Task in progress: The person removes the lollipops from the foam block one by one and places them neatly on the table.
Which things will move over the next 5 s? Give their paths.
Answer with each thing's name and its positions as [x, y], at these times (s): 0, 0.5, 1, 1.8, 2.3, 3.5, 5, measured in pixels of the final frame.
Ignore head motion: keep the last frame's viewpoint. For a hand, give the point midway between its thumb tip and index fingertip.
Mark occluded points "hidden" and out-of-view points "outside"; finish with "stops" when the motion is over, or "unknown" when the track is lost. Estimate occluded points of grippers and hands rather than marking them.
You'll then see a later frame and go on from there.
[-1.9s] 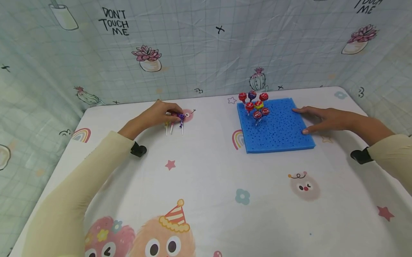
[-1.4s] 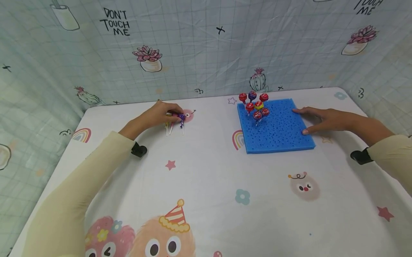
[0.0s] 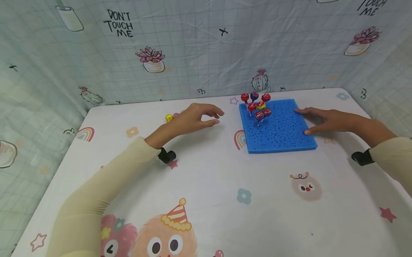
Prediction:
left hand: [219, 120] [231, 121] [235, 122] [243, 120] [250, 120] [259, 117] [261, 119]

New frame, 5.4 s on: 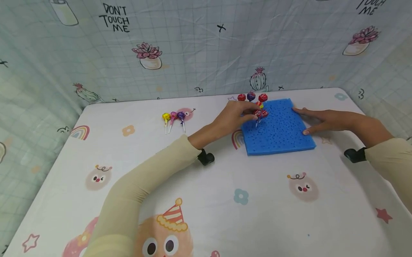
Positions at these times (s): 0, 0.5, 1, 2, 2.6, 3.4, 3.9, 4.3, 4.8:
purple lollipop with red top: [258, 114] [250, 104] [239, 99] [201, 96] [195, 101] [189, 108] [187, 108] stops
left hand: [258, 113] [250, 104] [238, 98] [201, 96] [195, 102] [188, 108] [187, 109] stops

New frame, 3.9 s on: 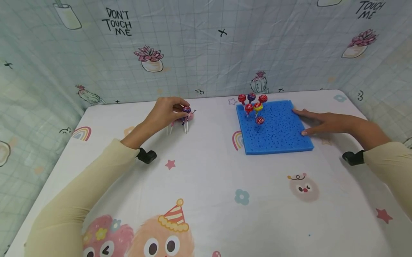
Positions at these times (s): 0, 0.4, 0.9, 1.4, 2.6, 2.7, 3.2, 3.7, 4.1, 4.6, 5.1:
left hand: [187, 111] [187, 112] [185, 113] [186, 113] [191, 113] [191, 113] [190, 113] [193, 111] [220, 114] [251, 122] [263, 121]

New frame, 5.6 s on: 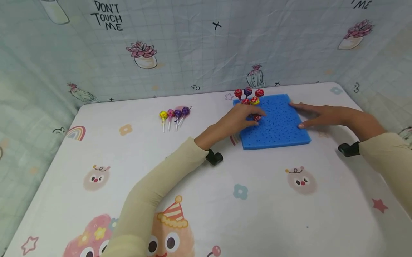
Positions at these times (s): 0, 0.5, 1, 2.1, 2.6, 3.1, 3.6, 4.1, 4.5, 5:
purple lollipop with red top: [256, 118] [255, 118] [260, 111] [258, 111] [245, 111] [229, 110] [210, 116] [198, 119] [193, 114] [191, 110]
left hand: [262, 120] [261, 121] [264, 114] [263, 113] [250, 113] [233, 112] [213, 118] [199, 120] [192, 116] [191, 110]

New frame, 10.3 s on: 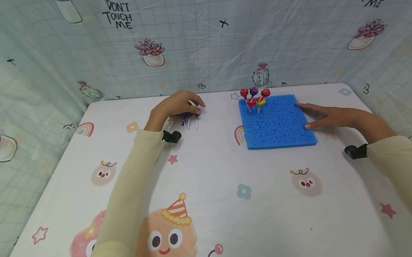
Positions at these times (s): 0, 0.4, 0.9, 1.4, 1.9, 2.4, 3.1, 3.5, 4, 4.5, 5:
yellow lollipop with red top: [261, 101] [261, 101] [261, 101] [261, 101] [261, 101] [261, 101] [261, 101] [261, 100] [263, 95] [252, 74] [227, 80]
left hand: [201, 110] [227, 99] [249, 97] [253, 102] [252, 101] [251, 102] [258, 101] [262, 100] [263, 95] [252, 74] [229, 80]

